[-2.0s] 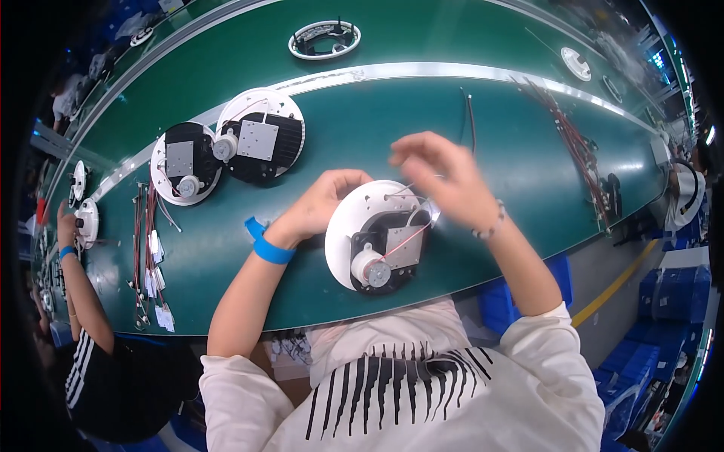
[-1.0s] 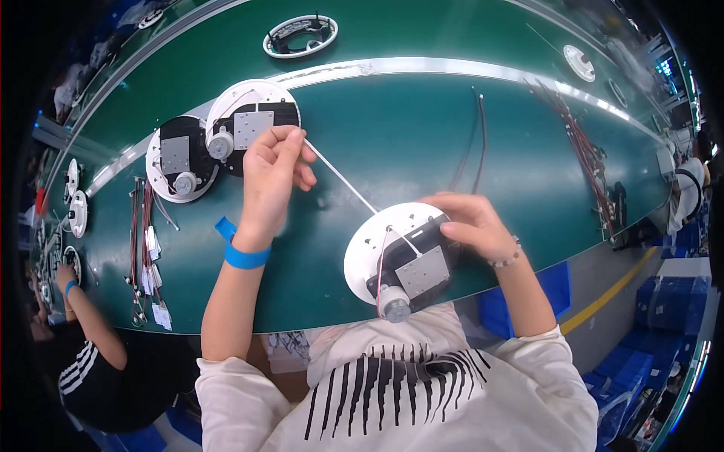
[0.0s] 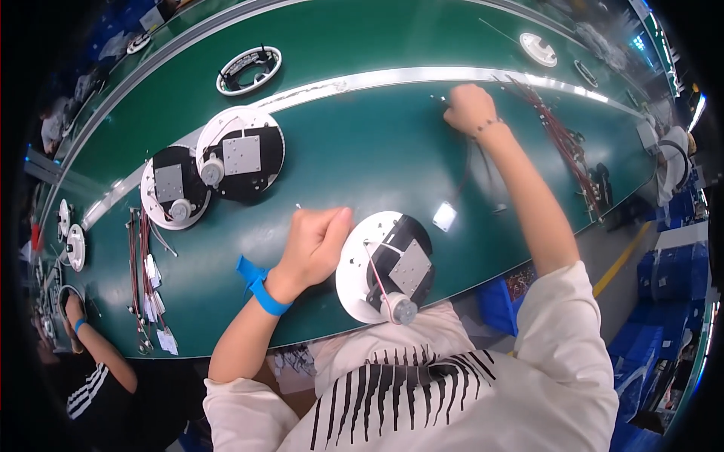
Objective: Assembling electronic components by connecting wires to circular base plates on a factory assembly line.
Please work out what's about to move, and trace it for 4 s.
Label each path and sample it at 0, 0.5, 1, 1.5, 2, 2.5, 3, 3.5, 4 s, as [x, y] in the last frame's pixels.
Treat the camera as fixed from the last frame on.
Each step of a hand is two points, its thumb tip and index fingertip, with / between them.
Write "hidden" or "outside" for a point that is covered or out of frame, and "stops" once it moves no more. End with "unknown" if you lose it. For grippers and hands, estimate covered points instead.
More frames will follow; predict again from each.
pair of red-black wires with tag: [473, 153] [449, 229] [384, 240] [373, 235] [367, 226] [400, 223] [383, 227] [386, 227] [376, 226]
left hand: [349, 213]/[344, 236] [356, 212]/[346, 237] [357, 211]/[347, 236] [357, 208]/[348, 235] [359, 209]/[348, 233] [361, 226]/[379, 225] [358, 222]/[373, 215] [355, 216]/[370, 214] [359, 222]/[372, 212]
right hand: [455, 109]/[457, 107] [417, 227]/[417, 220] [403, 239]/[405, 237] [393, 238]/[396, 233] [382, 234]/[387, 229] [392, 225]/[394, 221] [396, 211]/[387, 205] [407, 221]/[409, 219] [395, 227]/[399, 224]

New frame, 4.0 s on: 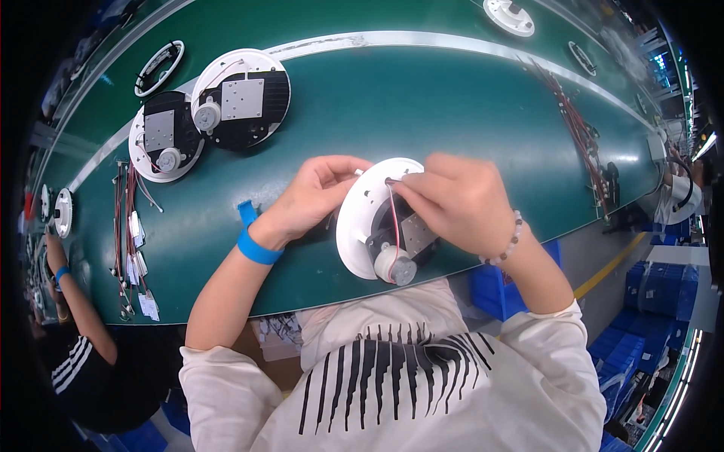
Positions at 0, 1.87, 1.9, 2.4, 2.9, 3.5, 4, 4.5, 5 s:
round white base plate with motor: [386, 220] [325, 281] [288, 284] [65, 218] [73, 216] stops
round white base plate with motor: [509, 17] [509, 17] [509, 17] [509, 17] outside [430, 171] [517, 191] [597, 175] [491, 205]
pair of red-black wires with tag: [394, 182] [277, 285] [246, 294] hidden hidden hidden hidden hidden hidden
left hand: [367, 180]/[382, 171] [307, 275]/[297, 274] [271, 294]/[265, 285] [82, 226]/[76, 234] [86, 192]/[72, 175] [367, 129]/[374, 127] [386, 157]/[384, 143] [405, 147]/[407, 147] [418, 167]/[424, 155]
right hand: [409, 188]/[413, 185] [405, 201]/[396, 205] [404, 207]/[396, 212] [413, 108]/[407, 107] [449, 19]/[453, 13] [455, 231]/[443, 193] [425, 160]/[418, 126] [423, 159]/[412, 130] [489, 158]/[490, 141]

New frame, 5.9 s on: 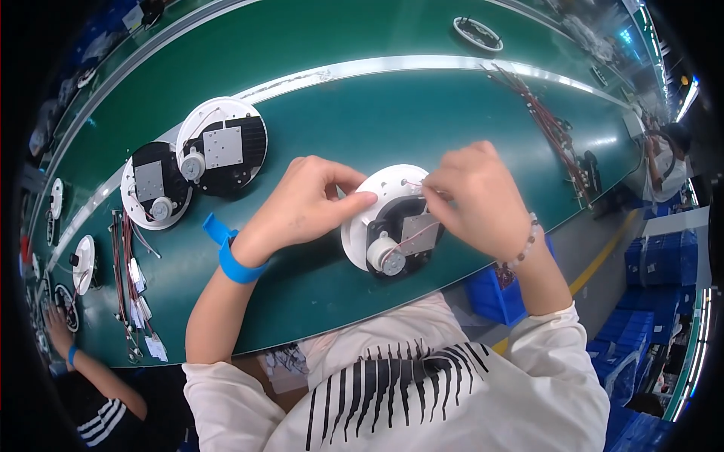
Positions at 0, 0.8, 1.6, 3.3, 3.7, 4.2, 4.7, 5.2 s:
round white base plate with motor: [393, 223] [393, 224] [401, 233] [410, 194] stops
red-black wire with white tag: hidden hidden hidden hidden [85, 204] [76, 215] [90, 206] [369, 249]
red-black wire with small circuit board: hidden hidden hidden hidden [550, 130] [603, 129] [561, 113] [473, 148]
left hand: [371, 199]/[366, 189] [387, 187]/[395, 186] [315, 130]/[310, 143] [58, 261]/[60, 249] [82, 202]/[88, 190] [73, 214]/[77, 198] [108, 210]/[120, 193] [391, 219]/[385, 230]
right hand: [437, 191]/[438, 190] [412, 192]/[414, 193] [430, 163]/[397, 194] [541, 140]/[547, 135] [550, 136]/[548, 136] [624, 123]/[623, 124] [578, 99]/[577, 99] [493, 162]/[494, 161]

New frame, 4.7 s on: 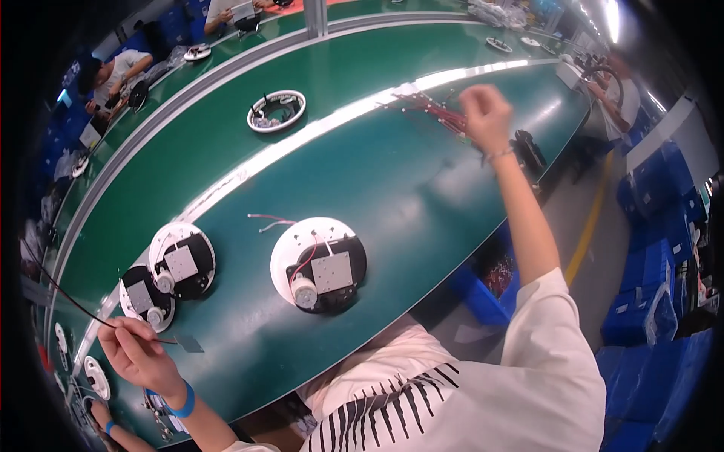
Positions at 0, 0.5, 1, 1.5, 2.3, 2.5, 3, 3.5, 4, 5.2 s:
round white base plate with motor: [319, 266] [319, 266] [319, 266] [319, 266] [326, 264] [329, 264] [332, 270] [330, 269] [338, 267] [338, 255]
red-black wire with white tag: [104, 322] [270, 321] [252, 245] [328, 280] [349, 237] [346, 234] [330, 236] [322, 236] [322, 239] [266, 226]
red-black wire with small circuit board: [464, 113] [318, 221] [276, 297] [337, 282] [353, 237] [350, 234] [333, 236] [325, 236] [277, 265] [256, 225]
left hand: [116, 323]/[121, 312] [280, 296]/[278, 305] [269, 259]/[248, 192] [301, 262]/[281, 222] [303, 213]/[313, 214] [305, 214]/[309, 232] [311, 222]/[308, 241] [307, 225]/[310, 241] [312, 227]/[327, 222] [191, 232]/[190, 226]
right hand: [475, 90]/[474, 91] [343, 224]/[345, 222] [316, 291]/[302, 267] [328, 285]/[322, 284] [345, 234]/[343, 228] [346, 231]/[349, 228] [345, 232]/[347, 231] [353, 231]/[337, 230] [338, 228]/[333, 228] [341, 178]/[327, 224]

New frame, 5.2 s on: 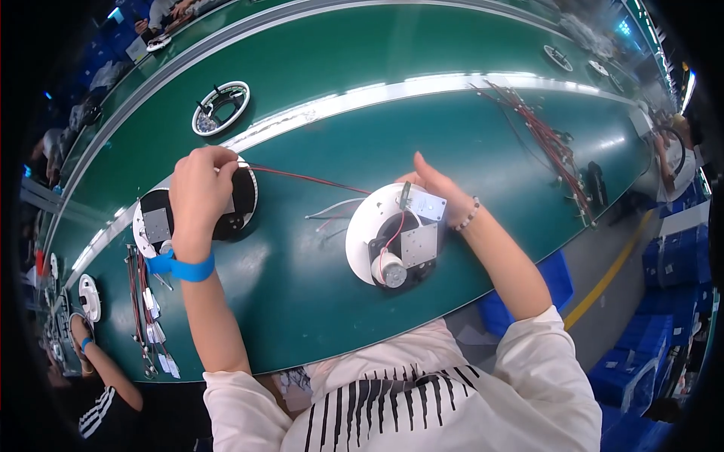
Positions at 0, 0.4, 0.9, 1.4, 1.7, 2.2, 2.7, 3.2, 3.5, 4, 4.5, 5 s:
round white base plate with motor: [396, 235] [383, 248] [200, 377] [85, 294] [95, 300] stops
red-black wire with white tag: [322, 182] [281, 211] [176, 351] [122, 360] [109, 361] [110, 350] hidden hidden hidden hidden hidden hidden
red-black wire with small circuit board: [311, 179] [273, 209] [173, 349] [123, 362] [110, 365] [112, 355] hidden hidden hidden hidden hidden hidden
red-black wire with white tag: hidden hidden hidden hidden hidden [145, 279] [115, 280] [71, 279] [108, 281] [309, 286] [366, 263] [344, 245]
red-black wire with small circuit board: hidden hidden hidden hidden hidden hidden hidden [513, 141] [543, 147] [302, 305] [378, 278] [354, 232]
left hand: [226, 168]/[225, 160] [390, 193]/[400, 181] [285, 373]/[265, 348] [95, 297]/[93, 302] [109, 291]/[105, 294] [143, 291]/[140, 294] [72, 301]/[69, 290] [83, 289]/[84, 277] [106, 279]/[109, 269] [253, 244]/[260, 252] [371, 299]/[365, 299] [369, 316]/[354, 316]
right hand: [417, 151]/[388, 195] [416, 172]/[400, 182] [423, 168]/[409, 210] [407, 181]/[402, 207] [419, 183]/[411, 205] [423, 189]/[417, 208] [463, 169]/[465, 173] [537, 158]/[538, 154] [548, 152]/[553, 157] [332, 308]/[332, 306] [384, 274]/[346, 238] [338, 263]/[329, 274]

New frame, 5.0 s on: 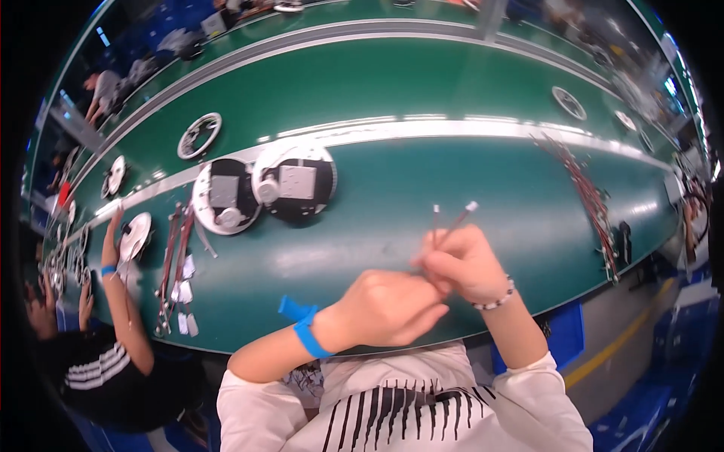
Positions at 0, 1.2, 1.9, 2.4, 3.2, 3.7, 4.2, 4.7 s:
round white base plate with motor: [294, 180] [396, 266] [404, 263] [412, 267] [413, 271] [412, 271] [411, 271] [417, 271]
red-black wire with white tag: [434, 243] [438, 214] [425, 240] [441, 260] [441, 245] [410, 245] stops
red-black wire with small circuit board: [446, 234] [431, 209] [433, 236] [404, 224] [427, 243] [412, 243] stops
left hand: [438, 310]/[426, 307] [387, 227]/[381, 227] [373, 218]/[372, 246] [380, 222]/[386, 244] [388, 226]/[397, 243] [388, 226]/[399, 239] [385, 235]/[396, 242] [388, 241]/[403, 240]
right hand: [427, 257]/[415, 265] [443, 215]/[440, 213] [432, 240]/[444, 243] [401, 231]/[419, 234] [434, 243]/[430, 239] [430, 243]/[437, 242] stops

